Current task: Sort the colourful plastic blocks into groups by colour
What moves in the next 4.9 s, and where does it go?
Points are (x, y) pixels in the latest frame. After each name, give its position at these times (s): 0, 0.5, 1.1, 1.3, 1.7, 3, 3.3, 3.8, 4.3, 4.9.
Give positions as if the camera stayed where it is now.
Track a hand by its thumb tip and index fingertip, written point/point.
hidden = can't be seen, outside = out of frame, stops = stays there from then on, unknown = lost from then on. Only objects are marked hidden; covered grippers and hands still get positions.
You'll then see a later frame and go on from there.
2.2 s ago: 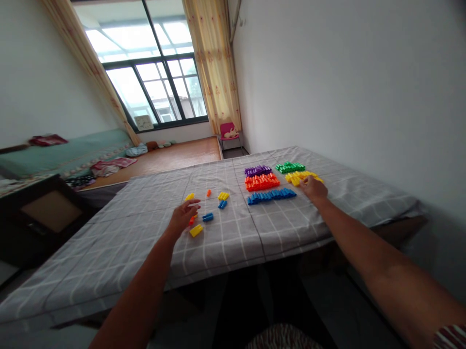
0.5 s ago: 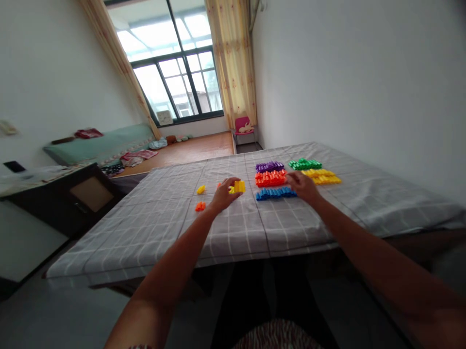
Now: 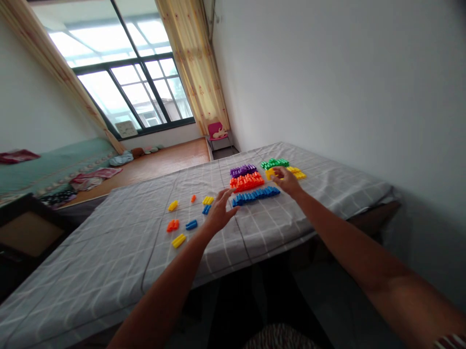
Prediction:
yellow plastic block: (270, 174) (299, 173) hidden hidden hidden hidden hidden hidden hidden hidden
yellow plastic block: (208, 201) (208, 201) (208, 201) (208, 201) (208, 201) (290, 169) (292, 173) hidden hidden hidden
yellow plastic block: (173, 206) (173, 206) (173, 206) (173, 206) (173, 206) (173, 206) (173, 206) (175, 206) (201, 191) (258, 177)
left hand: (237, 208)/(236, 190) (165, 219)/(165, 215) (204, 204)/(203, 201) (212, 202)/(209, 199) (205, 199)/(207, 196) (211, 202)/(215, 192) (171, 212)/(174, 205) (177, 208)/(173, 205) (198, 189)/(197, 186) (245, 185)/(244, 182)
right hand: (271, 177)/(272, 171) (301, 170)/(303, 169) (308, 171)/(305, 168) (307, 172)/(304, 168) (302, 172)/(298, 169) (287, 169)/(289, 170) (289, 173)/(292, 173) (298, 171)/(296, 170) (286, 167)/(283, 166) (263, 175)/(264, 174)

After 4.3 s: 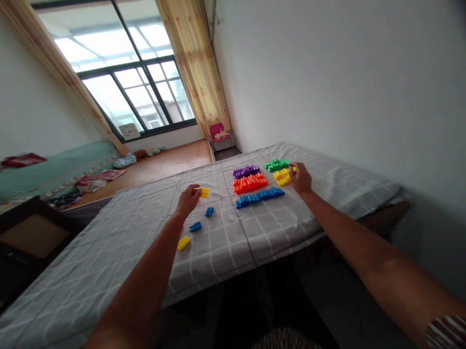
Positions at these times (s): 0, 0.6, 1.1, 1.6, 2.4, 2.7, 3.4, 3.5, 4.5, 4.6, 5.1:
yellow plastic block: (204, 192) (262, 178) hidden hidden hidden hidden hidden hidden hidden hidden hidden
orange plastic block: (177, 228) (177, 228) (177, 228) (180, 227) (233, 184) (236, 185) hidden hidden hidden hidden hidden
small orange plastic block: (197, 200) (197, 200) (197, 200) (197, 200) (197, 200) (197, 200) (196, 200) (196, 199) (243, 176) hidden hidden
left hand: (201, 190)/(200, 187) (249, 186)/(247, 184) (189, 208)/(189, 204) (184, 230)/(184, 222) (234, 190)/(234, 182) (241, 189)/(239, 181) (199, 205)/(201, 201) (201, 204)/(201, 199) (243, 174)/(246, 171) (233, 174)/(235, 172) (204, 216)/(204, 215)
right hand: (290, 168)/(286, 166) (267, 176)/(267, 175) (302, 168)/(303, 169) (315, 172)/(313, 167) (311, 172)/(307, 168) (309, 171)/(305, 169) (312, 172)/(307, 169) (313, 172)/(307, 169) (308, 172)/(303, 171) (308, 172)/(303, 171) (310, 173)/(307, 172)

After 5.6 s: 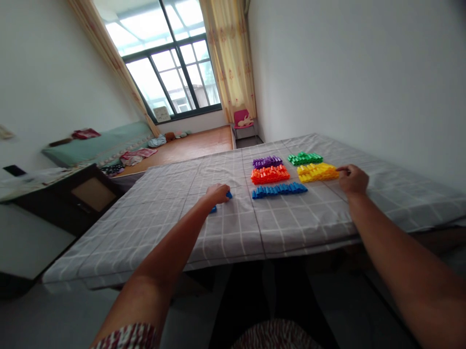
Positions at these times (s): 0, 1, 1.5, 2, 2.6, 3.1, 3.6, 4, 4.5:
blue plastic block: (213, 209) (212, 206) (212, 204) (224, 199) (271, 186) hidden hidden hidden hidden
yellow plastic block: (200, 221) (200, 221) (200, 221) (200, 221) (200, 221) (200, 221) (208, 216) (255, 180) (306, 168)
left hand: (226, 200)/(228, 195) (254, 184)/(263, 182) (219, 209)/(216, 206) (228, 203)/(227, 198) (270, 191)/(277, 179) (213, 201)/(213, 198) (207, 225)/(215, 213) (260, 184)/(254, 183) (317, 173)/(302, 170)

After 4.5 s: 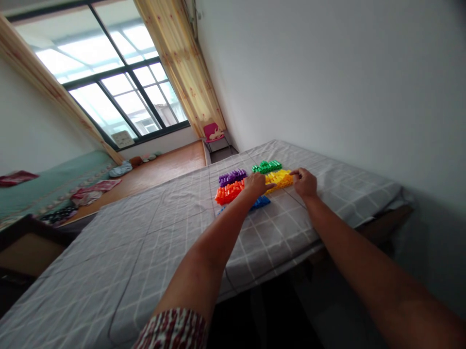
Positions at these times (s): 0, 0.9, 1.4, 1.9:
left hand: (276, 183)/(265, 181) (195, 214)/(195, 206) stops
right hand: (297, 176)/(291, 175) (303, 173)/(307, 176) stops

